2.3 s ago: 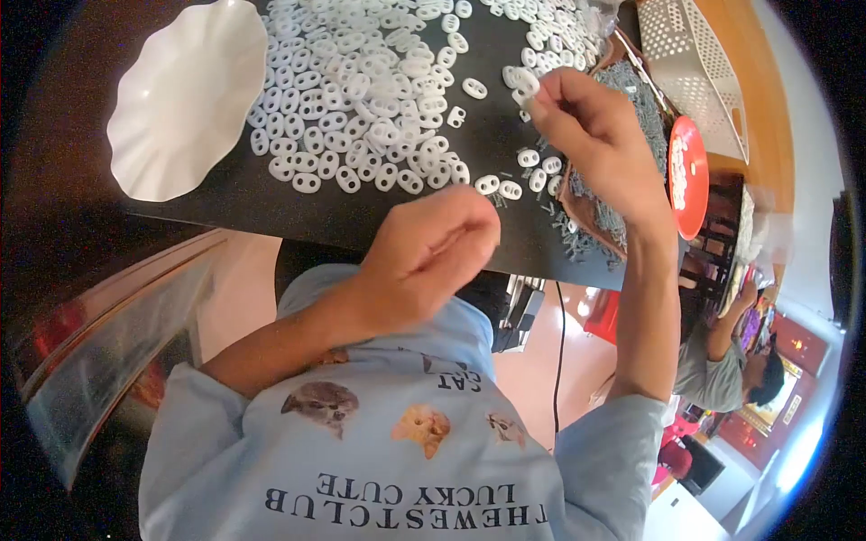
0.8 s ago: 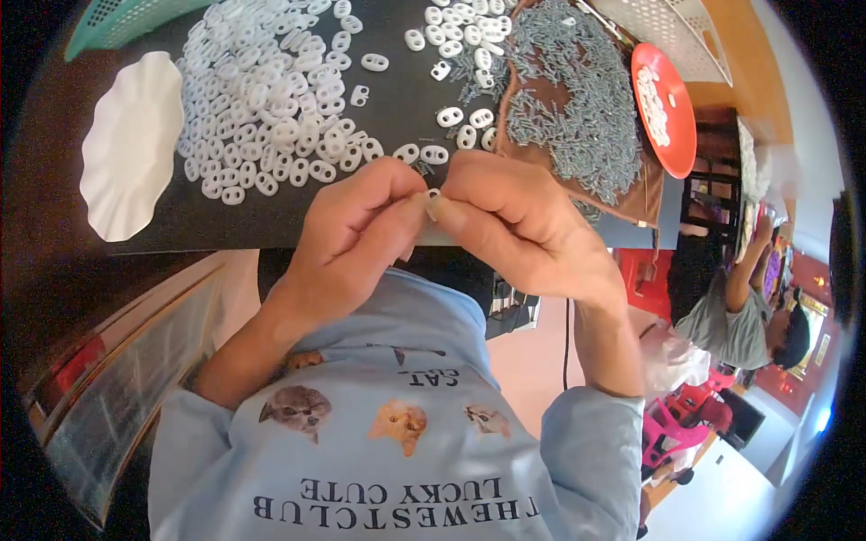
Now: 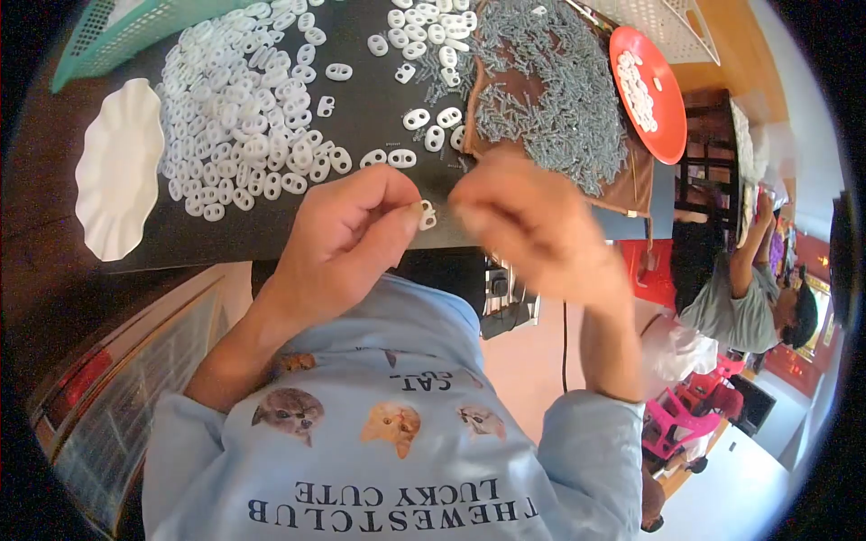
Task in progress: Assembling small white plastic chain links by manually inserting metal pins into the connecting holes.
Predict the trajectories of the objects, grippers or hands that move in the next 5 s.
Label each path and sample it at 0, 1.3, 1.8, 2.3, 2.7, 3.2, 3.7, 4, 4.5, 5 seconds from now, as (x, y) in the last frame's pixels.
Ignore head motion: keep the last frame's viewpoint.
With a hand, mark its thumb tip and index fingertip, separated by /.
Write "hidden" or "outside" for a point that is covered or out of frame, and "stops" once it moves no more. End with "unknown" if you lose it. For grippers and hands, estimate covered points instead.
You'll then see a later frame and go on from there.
small white plastic insert: (428, 215) (424, 213) (425, 214) (425, 214) (424, 214) (422, 212) (423, 179) (401, 166) (410, 165) (415, 167)
left hand: (411, 219)/(409, 226) (407, 213)/(404, 222) (402, 212)/(405, 220) (409, 213)/(405, 220) (407, 213)/(405, 220) (406, 211)/(402, 218) (409, 173)/(431, 156) (378, 155)/(406, 148) (381, 153)/(406, 152) (392, 162)/(416, 160)
right hand: (480, 201)/(477, 194) (557, 69)/(555, 59) (551, 58)/(540, 40) (570, 62)/(562, 45) (569, 50)/(563, 38) (549, 62)/(556, 55) (529, 93)/(537, 93) (443, 151)/(444, 136) (465, 164)/(442, 141) (466, 146)/(472, 141)

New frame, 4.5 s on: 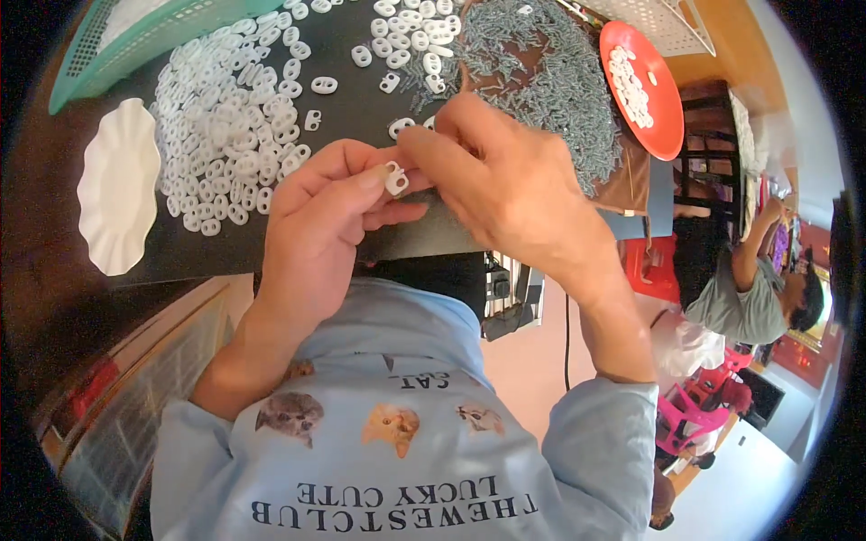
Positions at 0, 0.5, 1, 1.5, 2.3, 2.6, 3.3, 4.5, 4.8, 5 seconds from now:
small white plastic insert: (395, 179) (399, 181) (401, 191) (401, 200) (411, 208) (414, 224) (402, 225) (363, 192) (371, 199) (369, 200)
small metal spring pin: (402, 171) (407, 176) (412, 181) hidden hidden hidden (412, 220) (376, 181) (382, 190) (381, 191)
left hand: (365, 168)/(390, 165) (376, 177)/(400, 173) (378, 194)/(395, 192) (381, 199)/(401, 202) (396, 213)/(400, 234) (401, 225)/(404, 241) (389, 228)/(396, 244) (345, 191)/(365, 209) (350, 200)/(368, 214) unknown
right hand: (452, 173)/(425, 152) (449, 157)/(456, 151) (420, 173)/(439, 177) (416, 179)/(437, 182) (419, 189)/(436, 196) (415, 206)/(436, 214) (417, 217)/(429, 215) (372, 37)/(362, 29) (401, 31)/(394, 23) (378, 28)/(373, 19)

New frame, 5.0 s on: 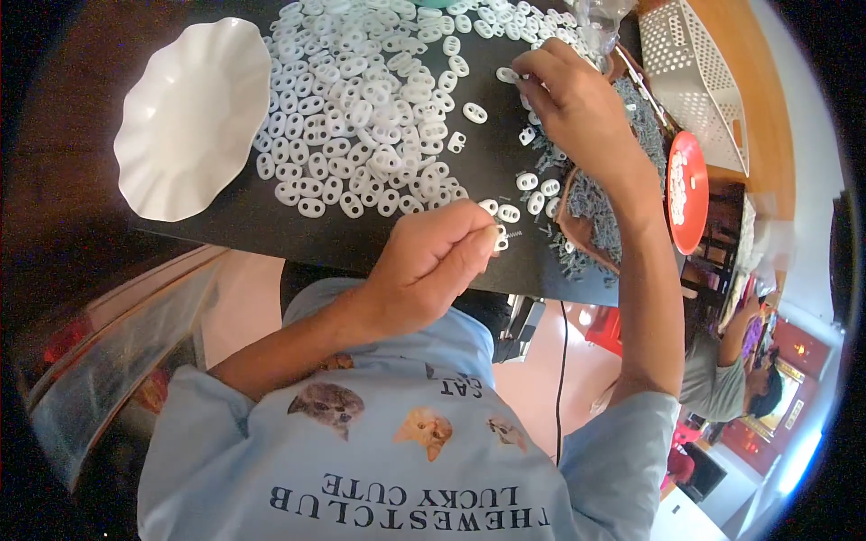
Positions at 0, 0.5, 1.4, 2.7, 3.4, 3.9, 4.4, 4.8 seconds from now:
white oval two-hole link: (507, 76) (500, 83) hidden (506, 211) (526, 234) (522, 234) (513, 237) (504, 232)
right hand: (530, 81)/(527, 69) (513, 88)/(514, 78) (517, 136)/(529, 127) (526, 197)/(513, 194) (529, 220)/(523, 213) (526, 223)/(523, 217) (516, 225)/(509, 206) (507, 221)/(505, 194)

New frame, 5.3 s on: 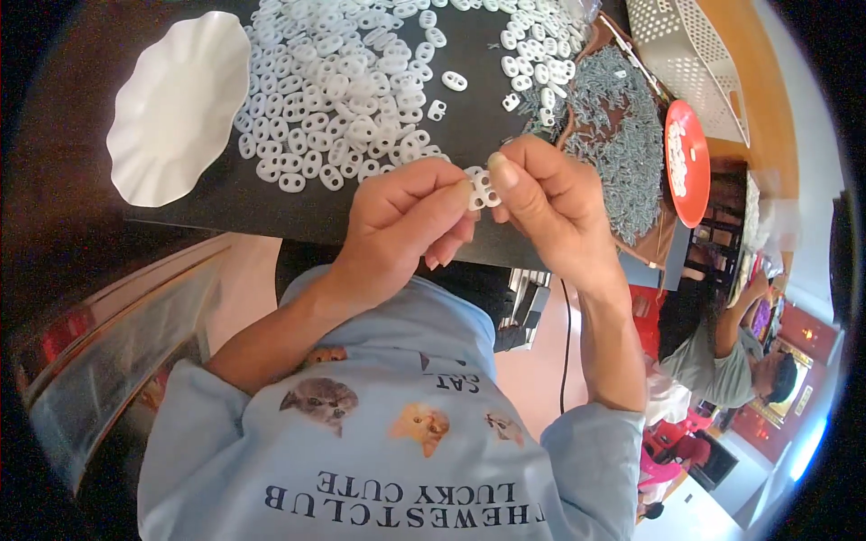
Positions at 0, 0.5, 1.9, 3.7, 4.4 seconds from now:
small white plastic insert: (475, 195) (486, 200) (497, 224) (506, 241) hidden
white oval two-hole link: (490, 188) (496, 189) (502, 224) (510, 240) hidden
left hand: (459, 186)/(475, 208) (467, 187)/(485, 210) (494, 207)/(484, 229) (497, 230)/(482, 250) (505, 243)/(482, 256)
right hand: (492, 169)/(492, 185) (479, 223)/(500, 181) (489, 240)/(508, 200) (507, 254)/(520, 234) (689, 159)/(686, 173)

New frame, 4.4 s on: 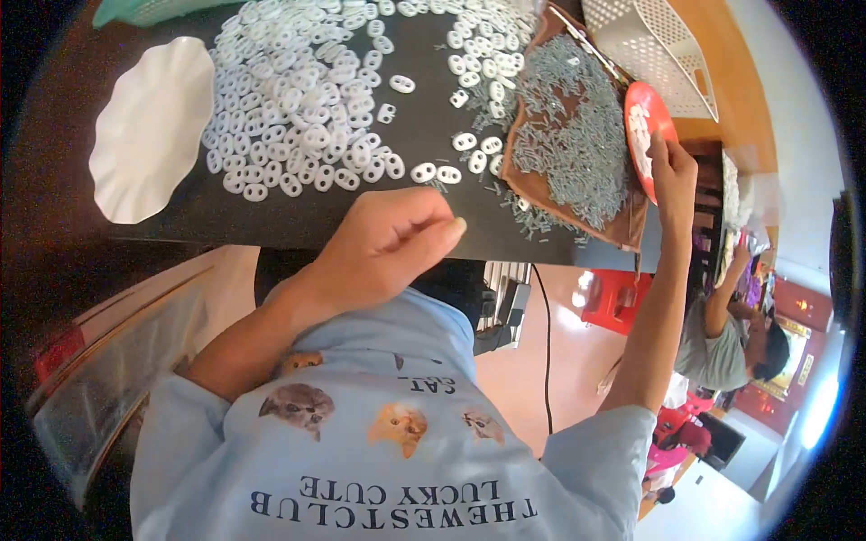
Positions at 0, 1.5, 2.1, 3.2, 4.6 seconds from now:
small white plastic insert: (387, 114) (440, 136) (437, 237) (444, 225) (447, 234)
left hand: (456, 231)/(436, 247) (432, 217)/(430, 229) (427, 216)/(422, 252) (431, 224)/(434, 231) (433, 229)/(434, 241)
right hand: (652, 135)/(651, 150) (451, 131)/(462, 138) (445, 251)/(462, 232) (561, 143)/(561, 134) (562, 124)/(563, 113)

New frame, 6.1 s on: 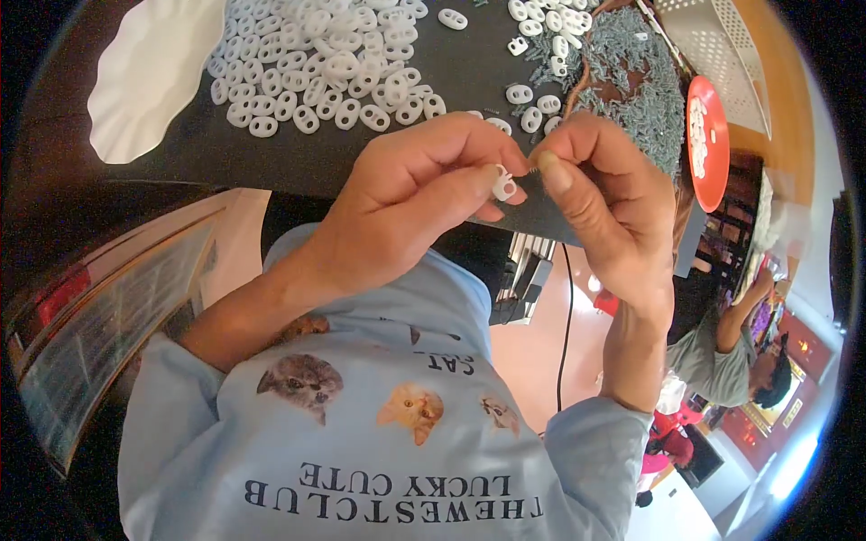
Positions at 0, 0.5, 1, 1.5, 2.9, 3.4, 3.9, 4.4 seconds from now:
small white plastic insert: (503, 184) (499, 192) (498, 182) (491, 175) (459, 141) (441, 126) (415, 114) (427, 140)
small metal spring pin: (532, 170) (508, 182) (505, 176) (502, 170) (475, 130) (455, 114) (433, 98) (441, 127)
white oval two-hole link: (453, 19) (453, 19) (453, 19) (453, 19) (466, 22) (460, 77) (447, 127) (472, 121)
left hand: (494, 176)/(520, 171) (484, 186)/(492, 199) (487, 173)/(487, 184) (476, 165)/(478, 181) (436, 135)/(439, 150) (410, 115)/(434, 125) (379, 103)/(413, 111) (397, 122)/(418, 142)
right hand: (547, 168)/(546, 164) (521, 177)/(521, 179) (512, 170)/(521, 186) (514, 162)/(520, 175) (473, 31)/(484, 17) (469, 83)/(479, 86) (456, 156)/(439, 106) (487, 110)/(470, 136)

